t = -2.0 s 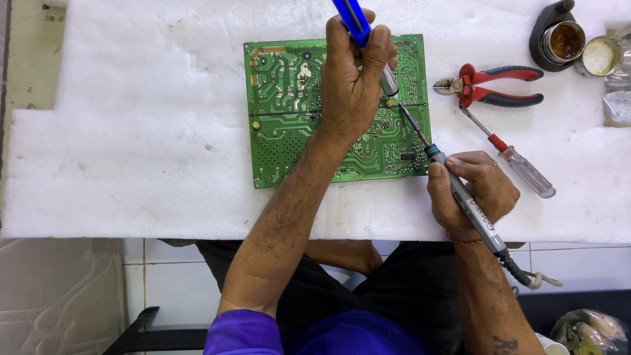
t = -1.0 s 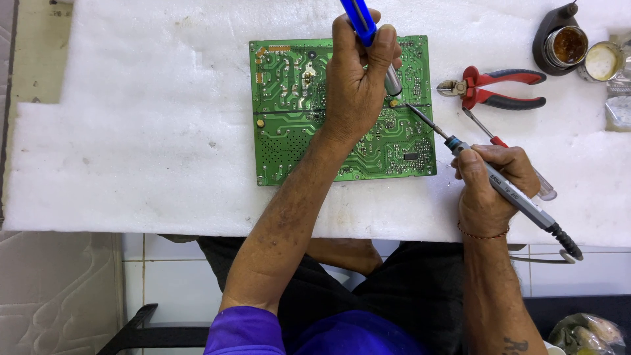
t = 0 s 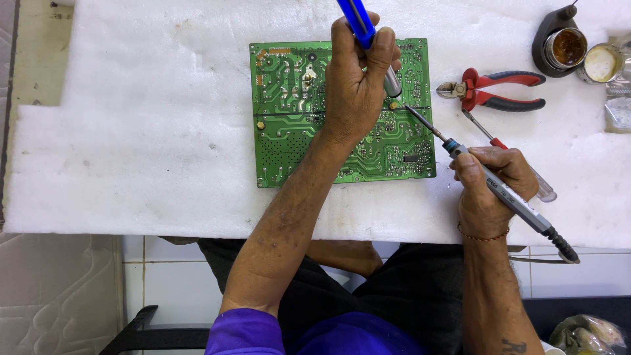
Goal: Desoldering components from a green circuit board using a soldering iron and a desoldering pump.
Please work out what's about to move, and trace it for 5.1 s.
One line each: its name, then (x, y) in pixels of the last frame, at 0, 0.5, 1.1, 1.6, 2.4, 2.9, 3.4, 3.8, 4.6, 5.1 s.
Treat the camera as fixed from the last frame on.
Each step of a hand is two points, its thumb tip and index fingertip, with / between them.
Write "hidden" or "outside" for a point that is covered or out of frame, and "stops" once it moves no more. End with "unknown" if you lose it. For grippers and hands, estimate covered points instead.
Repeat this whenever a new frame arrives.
blue and silver desoldering pump: (368, 41) (367, 42) (367, 40) (368, 41) (369, 41) (369, 42) (371, 41) (352, 37) (356, 37) (357, 39)
grey soldering iron: (489, 177) (488, 182) (479, 191) (476, 189) (466, 195) (450, 198) (465, 193) (500, 176) (506, 176) (472, 192)
left hand: (384, 39)/(378, 23) (384, 38)/(377, 25) (385, 38)/(378, 24) (385, 39)/(378, 24) (385, 39)/(377, 26) (385, 39)/(378, 26) (387, 40)/(381, 26) (356, 27)/(359, 22) (362, 28)/(362, 23) (364, 30)/(364, 23)
right hand: (466, 155)/(476, 161) (464, 159)/(475, 163) (456, 163)/(468, 167) (457, 165)/(470, 169) (445, 166)/(459, 171) (430, 168)/(444, 173) (445, 165)/(460, 170) (474, 149)/(483, 159) (485, 148)/(491, 159) (450, 165)/(464, 170)

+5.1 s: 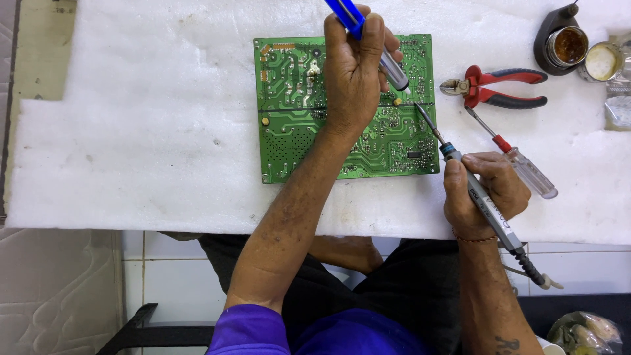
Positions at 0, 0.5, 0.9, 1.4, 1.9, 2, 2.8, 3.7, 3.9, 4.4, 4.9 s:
blue and silver desoldering pump: (364, 35) (366, 35) (366, 36) (366, 36) (366, 36) (368, 34) (366, 34) (372, 34) (381, 36) (390, 40) (394, 40)
grey soldering iron: (476, 188) (463, 192) (487, 185) (487, 184) (498, 182) (506, 179) (555, 149) (474, 189) stops
left hand: (372, 26)/(371, 19) (375, 25)/(373, 19) (374, 27)/(372, 20) (375, 25)/(373, 20) (378, 27)/(377, 21) (379, 26)/(377, 20) (378, 26)/(376, 22) (384, 29)/(380, 18) (393, 34)/(386, 22) (414, 47)/(397, 27) (418, 48)/(401, 29)
right hand: (455, 161)/(468, 166) (444, 161)/(458, 168) (464, 156)/(476, 164) (464, 157)/(475, 163) (475, 152)/(484, 159) (485, 150)/(492, 158) (524, 124)/(527, 140) (454, 155)/(466, 162) stops

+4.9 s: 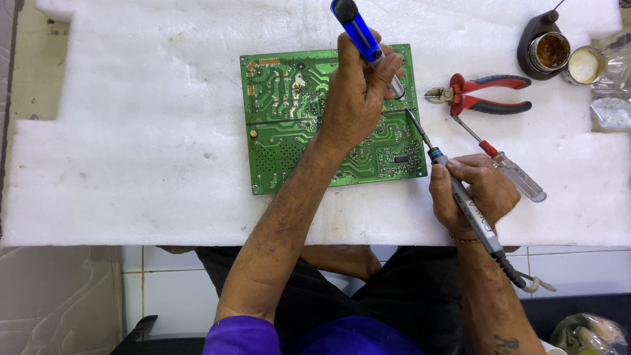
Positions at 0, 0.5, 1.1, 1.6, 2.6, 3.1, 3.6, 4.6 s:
blue and silver desoldering pump: (373, 53) (369, 53) (366, 54) (367, 52) (361, 52) stops
grey soldering iron: (461, 194) (480, 185) (481, 179) (487, 181) (501, 172) (499, 172) (452, 196) (477, 187)
left hand: (396, 60)/(379, 42) (393, 59)/(374, 42) (391, 57)/(372, 41) (389, 57)/(370, 40) (384, 53)/(364, 39) (383, 54)/(364, 40) stops
right hand: (440, 163)/(450, 170) (451, 157)/(467, 165) (454, 150)/(467, 158) (463, 154)/(474, 163) (475, 146)/(486, 160) (475, 147)/(483, 160) (428, 166)/(445, 174) (451, 159)/(466, 165)

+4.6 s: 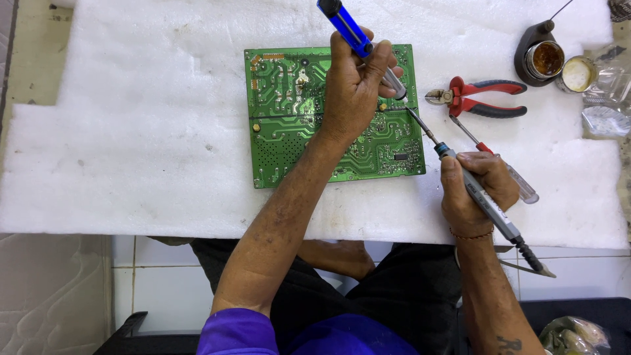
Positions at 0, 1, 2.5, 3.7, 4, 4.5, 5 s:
blue and silver desoldering pump: (365, 50) (362, 32) (388, 42) (393, 44) (396, 44) (412, 45) (367, 30)
grey soldering iron: (473, 186) (493, 177) (484, 177) (488, 177) (489, 175) (505, 175) (489, 176)
left hand: (384, 50)/(372, 39) outside/(375, 32) (395, 25)/(397, 10) (412, 31)/(400, 16) (415, 32)/(405, 19) (430, 40)/(420, 32) (373, 18)/(371, 13)
right hand: (449, 159)/(463, 165) (469, 149)/(478, 159) (461, 151)/(474, 161) (463, 151)/(475, 160) (465, 150)/(473, 158) (488, 149)/(491, 162) (468, 151)/(475, 157)

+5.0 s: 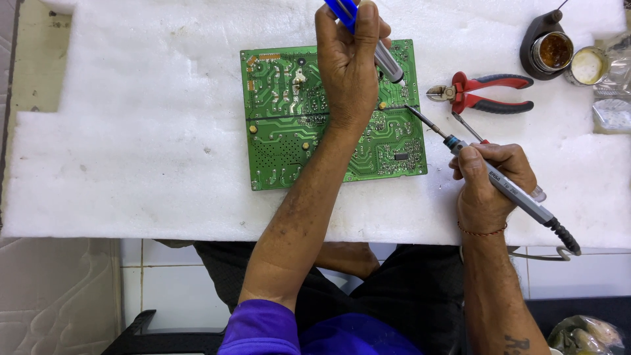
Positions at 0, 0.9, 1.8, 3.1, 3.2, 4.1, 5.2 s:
blue and silver desoldering pump: (360, 28) (368, 32) (365, 31) (372, 35) (373, 36) (392, 28) (385, 40)
left hand: (366, 15)/(364, 9) (376, 18)/(374, 16) (373, 18)/(371, 12) (384, 18)/(380, 11) (381, 16)/(381, 13) outside/(402, 47) (405, 29)/outside

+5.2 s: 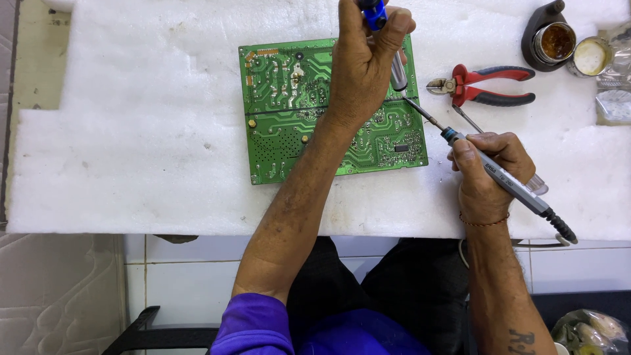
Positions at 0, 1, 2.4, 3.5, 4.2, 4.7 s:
blue and silver desoldering pump: (382, 32) (404, 40) (373, 28) (377, 31) (379, 33) (380, 35)
grey soldering iron: (490, 167) (491, 167) (492, 166) (484, 168) (488, 165) (501, 153)
left hand: (402, 20)/outside (424, 39)/(412, 23) (390, 26)/(376, 21) (394, 28)/(384, 15) stops
right hand: (462, 140)/(473, 145) (463, 140)/(474, 147) (464, 142)/(476, 147) (455, 142)/(467, 146) (462, 138)/(474, 145) (471, 129)/(477, 141)

